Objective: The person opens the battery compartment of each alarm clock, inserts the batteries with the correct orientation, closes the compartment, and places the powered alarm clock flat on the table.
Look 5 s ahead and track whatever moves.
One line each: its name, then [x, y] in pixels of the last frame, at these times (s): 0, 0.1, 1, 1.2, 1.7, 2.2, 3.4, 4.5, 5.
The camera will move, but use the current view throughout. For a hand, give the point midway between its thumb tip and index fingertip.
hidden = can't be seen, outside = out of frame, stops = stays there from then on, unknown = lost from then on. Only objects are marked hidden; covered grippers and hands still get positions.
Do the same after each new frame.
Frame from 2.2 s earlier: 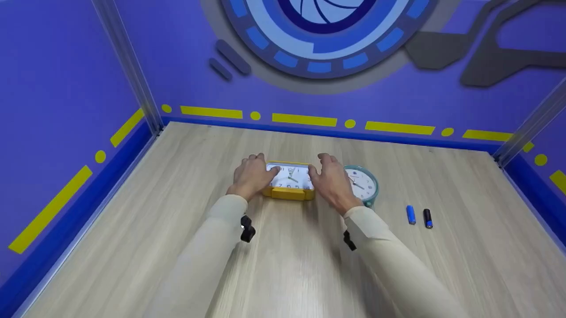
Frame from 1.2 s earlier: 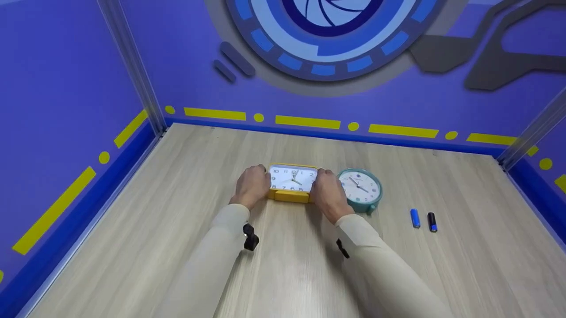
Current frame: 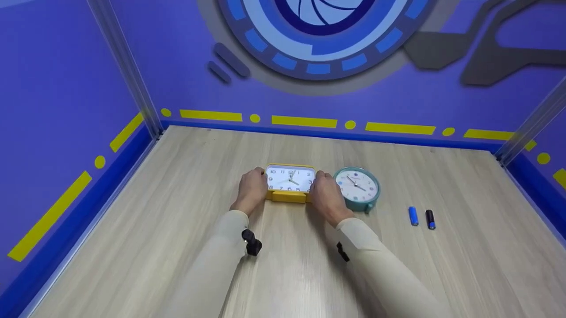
yellow rectangular alarm clock: [290, 183] [290, 183] [290, 188] [291, 190] [292, 199] [296, 207] [305, 222] [311, 231] [313, 235]
left hand: [268, 175] [269, 175] [268, 181] [267, 184] [269, 190] [273, 199] [281, 216] [286, 223] [286, 227]
right hand: [317, 183] [317, 183] [318, 189] [318, 191] [320, 200] [324, 208] [337, 224] [345, 235] [346, 238]

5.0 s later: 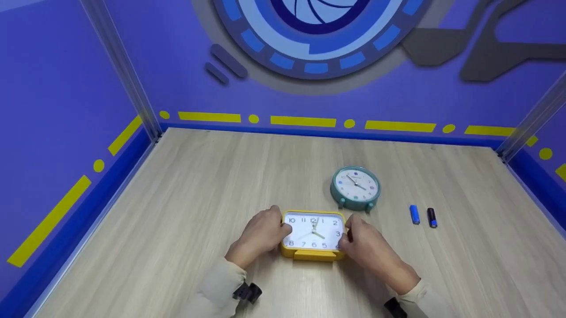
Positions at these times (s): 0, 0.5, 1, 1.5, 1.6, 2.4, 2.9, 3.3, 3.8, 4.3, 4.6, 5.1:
yellow rectangular alarm clock: [314, 235] [315, 237] [315, 237] [315, 237] [315, 237] [317, 234] [317, 231] [317, 229] [318, 227] stops
left hand: [286, 228] [287, 229] [288, 230] [287, 230] [287, 230] [289, 229] [294, 224] [295, 219] [297, 215] [298, 214] [299, 213] [304, 212]

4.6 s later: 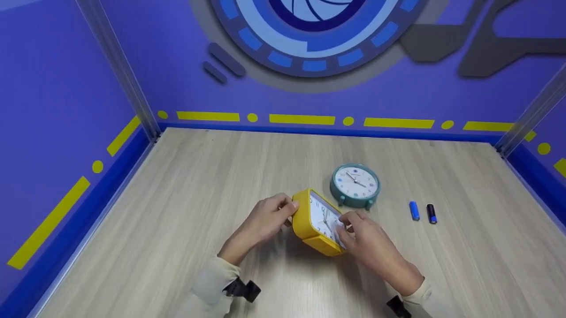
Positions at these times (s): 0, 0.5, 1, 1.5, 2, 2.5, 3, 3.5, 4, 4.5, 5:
left hand: [299, 211] [305, 210] [312, 209] [314, 208] [318, 207] [318, 207] [317, 206] [317, 206] [318, 207] stops
right hand: [341, 230] [341, 229] [341, 225] [339, 223] [338, 221] [338, 221] [336, 220] [336, 220] [336, 219] [338, 218] [343, 211]

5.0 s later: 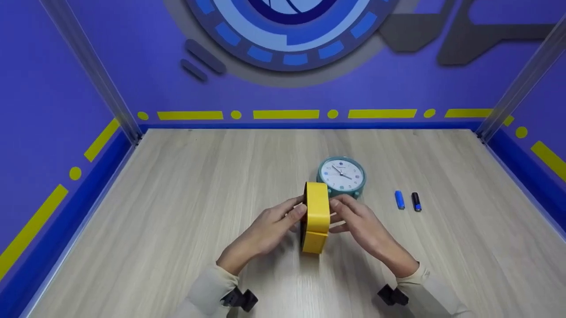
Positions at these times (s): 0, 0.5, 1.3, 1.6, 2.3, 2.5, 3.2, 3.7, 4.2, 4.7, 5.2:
yellow rectangular alarm clock: [315, 218] [315, 219] [323, 217] [324, 217] [326, 217] [327, 217] [326, 221] [322, 225] [320, 228] [317, 230] [316, 231]
left hand: [309, 204] [309, 212] [308, 223] [309, 226] [310, 231] [310, 230] [307, 235] [303, 234] [297, 234] [294, 233] [292, 232]
right hand: [331, 205] [328, 211] [343, 198] [346, 195] [350, 207] [348, 205] [353, 214] [356, 217] [353, 224] [352, 227] [352, 229]

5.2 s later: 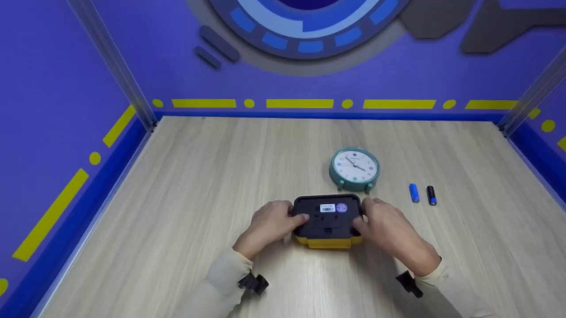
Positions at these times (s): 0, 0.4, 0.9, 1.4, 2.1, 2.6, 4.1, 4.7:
right hand: [364, 221] [363, 221] [362, 224] [362, 222] [337, 225] [333, 228] [330, 232] [330, 233]

